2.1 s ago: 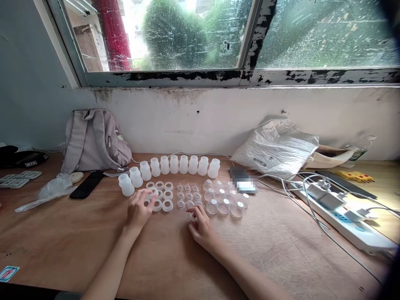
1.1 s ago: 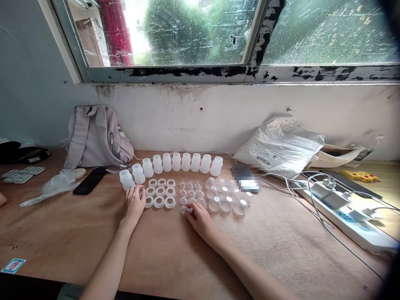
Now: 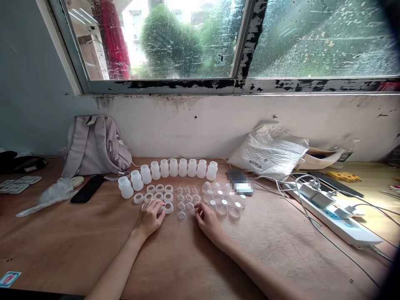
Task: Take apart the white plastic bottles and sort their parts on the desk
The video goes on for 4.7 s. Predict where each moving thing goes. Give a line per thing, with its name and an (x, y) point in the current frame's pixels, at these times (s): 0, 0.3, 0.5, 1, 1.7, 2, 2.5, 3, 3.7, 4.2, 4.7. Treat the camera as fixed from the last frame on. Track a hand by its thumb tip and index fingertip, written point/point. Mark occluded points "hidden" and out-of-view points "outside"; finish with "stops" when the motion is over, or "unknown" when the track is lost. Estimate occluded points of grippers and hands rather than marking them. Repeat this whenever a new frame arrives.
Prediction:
white screw ring: (169, 208) (168, 208) (169, 208) (179, 191) (187, 205) (192, 205) (191, 208) (190, 209) (194, 210) stops
left hand: (164, 209)/(167, 207) (169, 215)/(170, 210) (169, 213)/(170, 210) (174, 188)/(179, 190) (185, 201)/(188, 197) (188, 203)/(194, 199) (190, 205)/(193, 204) (191, 208)/(193, 207) (193, 217)/(197, 202) (192, 220)/(197, 204) (193, 220)/(197, 205)
right hand: (199, 212)/(195, 209) (193, 209)/(192, 201) (193, 208)/(192, 204) (195, 210)/(195, 206) (191, 210)/(193, 209) (194, 208)/(198, 204) (193, 205)/(194, 208) (193, 206)/(194, 210) (196, 211)/(199, 209) stops

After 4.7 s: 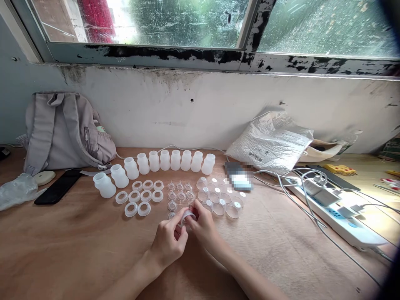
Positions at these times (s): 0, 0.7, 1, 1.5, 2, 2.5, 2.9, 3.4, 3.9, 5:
white plastic bottle: (105, 185) (105, 185) (105, 185) (105, 185) (105, 185) (105, 185) (105, 185) (104, 184) (121, 182) (170, 210)
white screw ring: (188, 217) (189, 215) (188, 215) (175, 209) (173, 211) (176, 210) (182, 200) (182, 201) (184, 199) (186, 204)
clear silicone nipple: (189, 216) (190, 214) (189, 214) (180, 209) (178, 211) (182, 211) (189, 204) (188, 204) (190, 202) (192, 204)
left hand: (185, 228)/(190, 208) (185, 222)/(188, 206) (185, 222)/(188, 206) (175, 205)/(180, 202) (172, 204)/(176, 207) (179, 212)/(178, 203) (145, 188)/(142, 181) (118, 184)/(96, 183) (130, 185)/(118, 177) (169, 217)/(171, 200)
right hand: (190, 216)/(194, 216) (190, 215)/(193, 215) (189, 214)/(193, 216) (185, 209)/(185, 213) (183, 213)/(188, 221) (187, 211)/(187, 215) (193, 204)/(193, 208) (192, 205)/(192, 208) (194, 203)/(194, 206) (197, 200)/(197, 201)

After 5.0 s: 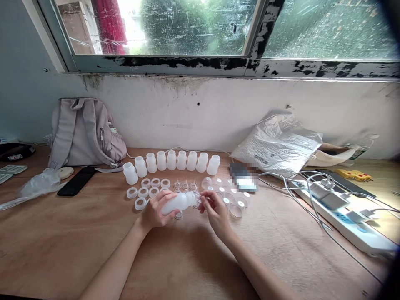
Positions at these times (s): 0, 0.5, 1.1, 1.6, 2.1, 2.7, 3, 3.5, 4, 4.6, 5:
white plastic bottle: (176, 204) (177, 207) (180, 207) (184, 207) (182, 206) (172, 198) (177, 200) (176, 202) (185, 214) (184, 217) (184, 218)
white screw ring: (191, 199) (193, 202) (195, 202) (200, 202) (198, 197) (186, 189) (191, 195) (192, 198) (203, 215) (202, 221) (202, 222)
clear silicone nipple: (198, 199) (199, 202) (200, 201) (206, 200) (204, 195) (192, 186) (197, 193) (198, 197) (211, 216) (210, 223) (209, 225)
clear plastic cap: hidden hidden hidden hidden hidden (207, 192) (207, 190) (201, 196) (213, 216) (212, 223) (211, 225)
left hand: (176, 210)/(178, 195) (178, 214)/(180, 197) (181, 207)/(183, 200) (187, 209)/(186, 196) (186, 208)/(184, 196) (171, 193)/(172, 191) (176, 197)/(177, 195) (176, 199)/(178, 195) (187, 211)/(187, 208) (182, 207)/(185, 213) (181, 206)/(185, 214)
right hand: (202, 196)/(202, 197) (203, 195)/(210, 210) (201, 199)/(200, 200) (202, 203)/(196, 190) (203, 201)/(197, 192) (212, 193)/(211, 187) (215, 189)/(212, 182) (208, 195)/(204, 188) (211, 191)/(202, 202) (204, 198)/(200, 212) (203, 201)/(201, 213)

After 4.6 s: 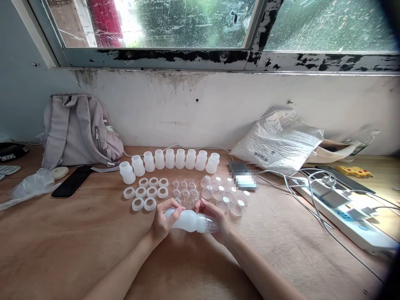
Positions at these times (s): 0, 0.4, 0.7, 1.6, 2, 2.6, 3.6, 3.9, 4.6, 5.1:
white plastic bottle: (182, 219) (182, 220) (183, 216) (124, 179) (108, 178) (112, 183) stops
white screw ring: (201, 223) (201, 224) (202, 220) (118, 164) (111, 170) (109, 175) stops
white screw ring: (150, 204) (150, 204) (150, 204) (150, 204) (150, 204) (150, 204) (183, 219) (181, 216) (186, 211) (187, 208)
clear silicone nipple: (209, 225) (209, 227) (210, 221) (113, 158) (111, 165) (107, 171) stops
clear silicone nipple: (195, 203) (195, 203) (195, 203) (195, 203) (195, 203) (195, 203) (195, 204) (197, 204) (192, 206) (188, 208)
clear plastic cap: (211, 225) (210, 227) (212, 221) (113, 158) (111, 165) (107, 171) stops
left hand: (181, 208)/(183, 214) (179, 207)/(183, 215) (185, 208)/(185, 210) (130, 177)/(131, 168) (122, 180)/(108, 176) (118, 180)/(99, 174) (189, 228)/(191, 215) (189, 219)/(186, 210) (186, 205)/(191, 203) (186, 204)/(191, 199)
right hand: (203, 199)/(199, 213) (202, 201)/(200, 214) (204, 196)/(199, 209) (204, 194)/(201, 202) (200, 198)/(198, 204) (198, 200)/(197, 205) (196, 208)/(196, 201) (201, 208)/(200, 200) (189, 219)/(184, 210) (190, 209)/(191, 201)

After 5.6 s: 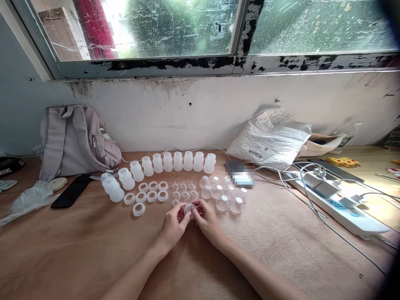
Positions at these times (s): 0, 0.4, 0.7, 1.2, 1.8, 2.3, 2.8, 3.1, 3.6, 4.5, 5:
white plastic bottle: (127, 179) (127, 179) (127, 179) (127, 179) (127, 179) (127, 179) (126, 177) (127, 178) (165, 211) (171, 214) (170, 215)
left hand: (191, 213)/(192, 207) (190, 218)/(193, 210) (192, 223)/(194, 214) (190, 214)/(192, 208) (178, 201)/(185, 202) (180, 203)/(182, 199) (130, 176)/(124, 170) (129, 177)/(129, 175) (164, 210)/(167, 203) (173, 221)/(173, 204) (173, 222)/(174, 204)
right hand: (193, 207)/(191, 206) (193, 212)/(195, 211) (194, 215)/(197, 213) (192, 209)/(195, 210) (191, 207)/(192, 213) (192, 207)/(194, 214) (191, 206)/(193, 210) (191, 207)/(192, 210) (194, 202)/(195, 204) stops

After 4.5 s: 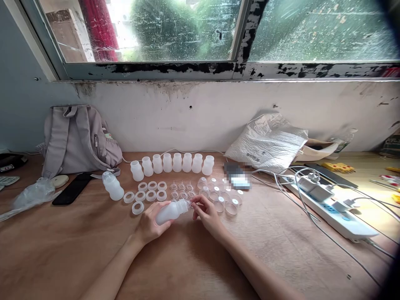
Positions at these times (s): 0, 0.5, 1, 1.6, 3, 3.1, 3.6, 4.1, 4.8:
right hand: (193, 203)/(193, 203) (193, 203)/(192, 205) (193, 203)/(193, 208) (193, 202)/(200, 214) (192, 204)/(192, 206) (191, 204)/(191, 206) (191, 205)/(192, 208) (190, 205)/(190, 205) (187, 216)/(182, 206)

